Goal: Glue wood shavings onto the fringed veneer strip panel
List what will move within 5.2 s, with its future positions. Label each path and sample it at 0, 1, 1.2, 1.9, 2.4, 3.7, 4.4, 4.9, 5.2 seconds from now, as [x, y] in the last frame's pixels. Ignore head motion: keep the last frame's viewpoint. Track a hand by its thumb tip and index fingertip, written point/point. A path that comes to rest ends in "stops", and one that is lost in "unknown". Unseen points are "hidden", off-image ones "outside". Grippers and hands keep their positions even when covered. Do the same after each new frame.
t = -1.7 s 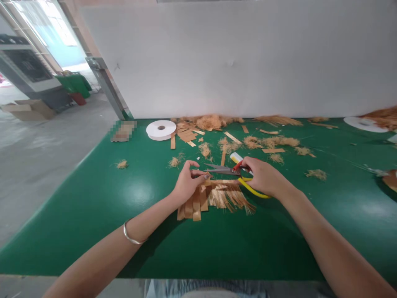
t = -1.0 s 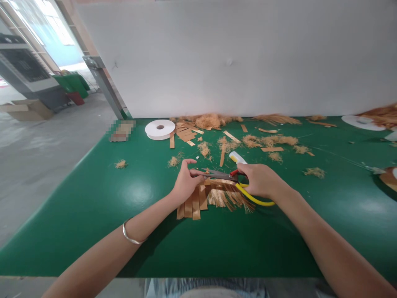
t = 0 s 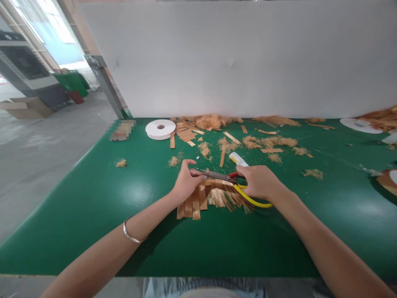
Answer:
scissors with red and yellow handles: [234, 180] [251, 163] [264, 156] [269, 165] stops
tan fringed strip panel: [210, 195] [211, 195] [211, 194] [211, 189] [210, 180] [211, 175] [210, 179] stops
left hand: [207, 177]/[196, 166] [208, 172]/[195, 162] [211, 173]/[197, 161] [215, 173]/[207, 156] [216, 169]/[207, 158] [214, 169]/[205, 160] [214, 172]/[208, 162] stops
right hand: [241, 184]/[241, 179] [243, 170]/[253, 160] [260, 163]/[267, 157] [213, 169]/[215, 175] [218, 166]/[220, 169] [218, 165]/[218, 166] [221, 170]/[221, 169] stops

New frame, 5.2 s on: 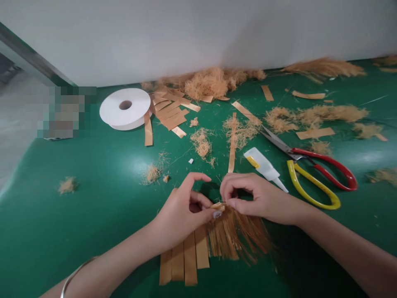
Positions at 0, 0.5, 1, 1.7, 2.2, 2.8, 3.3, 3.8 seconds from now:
right hand: [228, 201]/[232, 208] [235, 184]/[240, 188] [224, 208]/[225, 213] [231, 191]/[237, 199] [226, 208]/[226, 212] [230, 200]/[233, 206] [230, 206]/[231, 211] [229, 210]/[231, 216]

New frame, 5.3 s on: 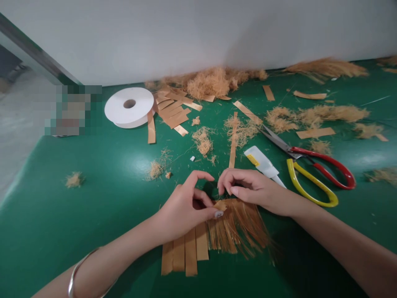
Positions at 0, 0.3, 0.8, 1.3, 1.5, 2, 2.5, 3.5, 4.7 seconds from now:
tan fringed strip panel: [213, 226] [214, 227] [213, 225] [212, 228] [211, 229] [213, 244] [212, 250] [216, 258] [217, 257]
left hand: [223, 211]/[213, 184] [221, 212]/[213, 184] [223, 211]/[213, 184] [222, 212]/[213, 186] [221, 213]/[213, 187] [222, 223]/[211, 191] [224, 228]/[210, 196] [225, 236]/[212, 200] [221, 238]/[209, 199]
right hand: [231, 191]/[230, 196] [226, 201]/[223, 204] [233, 183]/[240, 193] [244, 157]/[253, 168] [243, 180]/[243, 181] [262, 198]/[267, 208] [247, 229]/[231, 173] unknown

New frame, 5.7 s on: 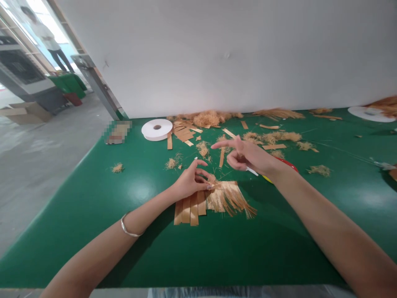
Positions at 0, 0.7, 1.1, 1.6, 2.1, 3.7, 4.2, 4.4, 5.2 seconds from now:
left hand: [213, 187]/[206, 168] [213, 185]/[207, 168] [213, 185]/[207, 169] [212, 186]/[207, 169] [212, 185]/[207, 169] [211, 186]/[206, 170] [198, 179]/[205, 161] [197, 190]/[207, 178] [204, 225]/[216, 195]
right hand: [229, 142]/[211, 147] [237, 129]/[212, 146] [222, 152]/[207, 134] [236, 132]/[212, 145] [229, 150]/[233, 151] [254, 161]/[249, 152] [223, 147]/[221, 160] [221, 150]/[217, 164] [220, 151]/[214, 147]

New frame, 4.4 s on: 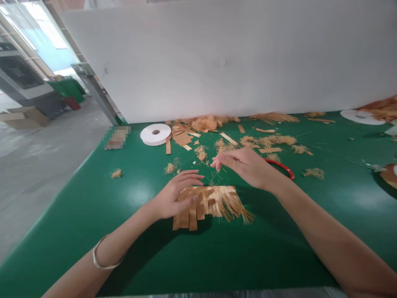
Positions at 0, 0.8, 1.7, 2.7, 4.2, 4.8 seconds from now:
left hand: [196, 197]/[206, 185] [204, 231]/[216, 200] [204, 228]/[214, 193] [204, 229]/[213, 195] [206, 222]/[217, 200] [207, 213]/[215, 202]
right hand: [218, 159]/[216, 171] [218, 159]/[212, 154] [210, 169]/[211, 167] [225, 152]/[219, 148] [213, 158]/[201, 156] [229, 145]/[224, 148]

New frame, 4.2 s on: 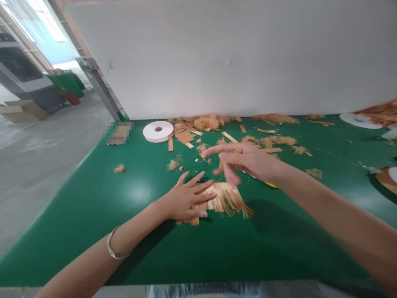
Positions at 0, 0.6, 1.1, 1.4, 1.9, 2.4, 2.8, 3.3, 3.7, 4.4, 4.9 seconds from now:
scissors with red and yellow handles: [269, 183] [269, 183] [269, 183] [269, 183] [269, 183] [262, 166] [268, 155] [252, 178] [231, 179] stops
tan fringed strip panel: [210, 199] [210, 199] [210, 199] [209, 199] [206, 195] [206, 190] stops
left hand: [208, 216]/[219, 196] [209, 208]/[217, 197] [222, 168]/[227, 163] [215, 155]/[205, 169] [205, 152]/[198, 164] [212, 166]/[209, 176] [207, 166]/[207, 171] [203, 164]/[204, 166] stops
right hand: [219, 153]/[206, 152] [235, 141]/[229, 144] [212, 130]/[208, 136] [249, 132]/[244, 134] [270, 162]/[266, 160] [266, 175]/[270, 169] [271, 164]/[277, 164] [263, 184]/[264, 182] [245, 183]/[245, 180] [243, 185]/[242, 181] [246, 184]/[247, 182]

